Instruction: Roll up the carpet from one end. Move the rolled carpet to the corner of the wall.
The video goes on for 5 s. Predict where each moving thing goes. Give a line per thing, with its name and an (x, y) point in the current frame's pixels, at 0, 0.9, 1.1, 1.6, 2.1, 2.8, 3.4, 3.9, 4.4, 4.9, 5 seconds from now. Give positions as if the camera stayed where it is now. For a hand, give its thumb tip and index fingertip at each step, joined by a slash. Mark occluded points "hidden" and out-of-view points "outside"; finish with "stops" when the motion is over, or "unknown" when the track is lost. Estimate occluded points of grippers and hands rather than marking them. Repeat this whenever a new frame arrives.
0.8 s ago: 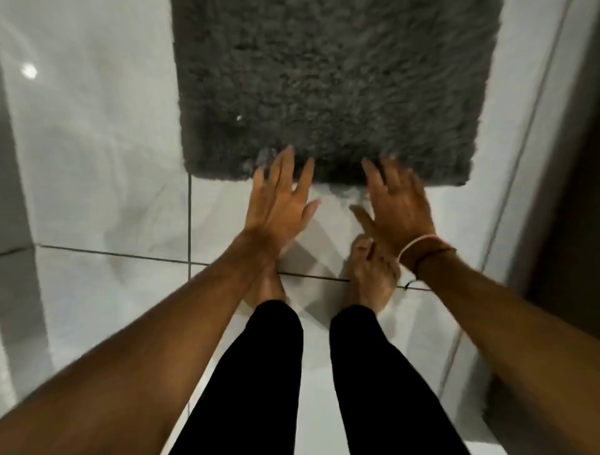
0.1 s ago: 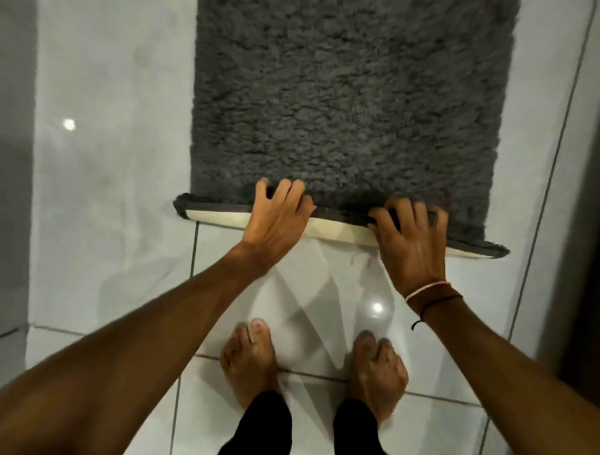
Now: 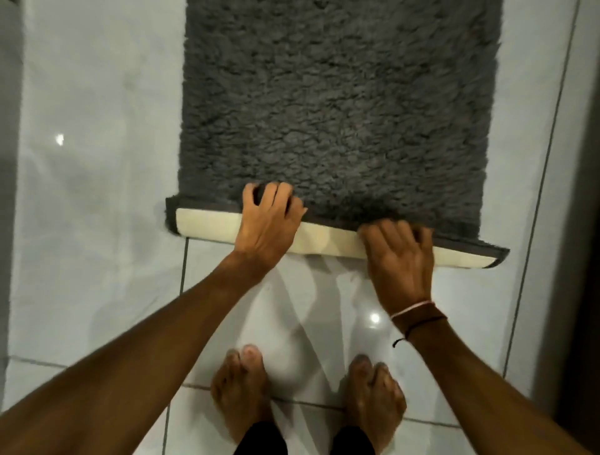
gray shaggy carpet with cream backing: (337, 127) (333, 54) (334, 41) outside (320, 222) (327, 224) (319, 289) (317, 265) (307, 347) hidden hidden
left hand: (297, 203)/(285, 207) (318, 152)/(299, 116) (313, 108)/(295, 69) (283, 66)/(302, 4) (259, 303)/(283, 259) (262, 287)/(285, 225) (278, 346)/(279, 281) (273, 296)/(276, 233) (246, 426)/(238, 314) unknown
right hand: (376, 236)/(369, 228) (350, 167)/(371, 146) (342, 129)/(377, 79) (384, 83)/(392, 8) (366, 330)/(358, 269) (367, 297)/(372, 238) (356, 345)/(365, 278) (363, 288)/(386, 227) (411, 246)/(408, 260) unknown

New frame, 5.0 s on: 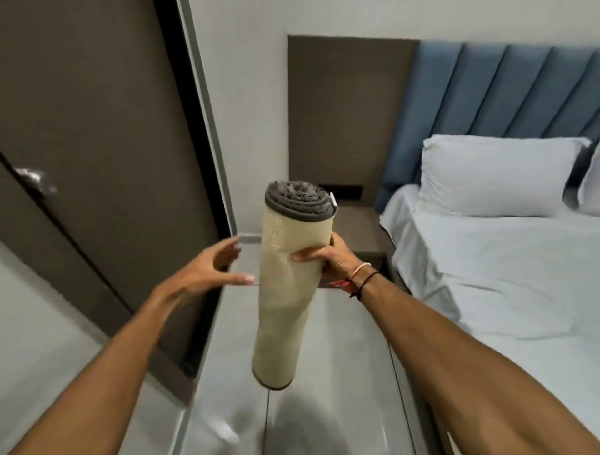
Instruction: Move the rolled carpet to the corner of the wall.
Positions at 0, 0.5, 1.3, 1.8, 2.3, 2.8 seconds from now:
gray shaggy carpet with cream backing: (291, 281) (282, 194) (250, 171) (243, 201) (238, 202) (238, 199)
left hand: (250, 286)/(241, 239) (276, 164)/(275, 137) (254, 166)/(246, 154) (247, 199)/(235, 196) (240, 203)/(231, 200) (244, 196)/(232, 201)
right hand: (295, 265)/(298, 238) (287, 186)/(277, 170) (262, 178)/(260, 173) (254, 203)/(250, 199) (247, 200)/(246, 195) (246, 194)/(246, 192)

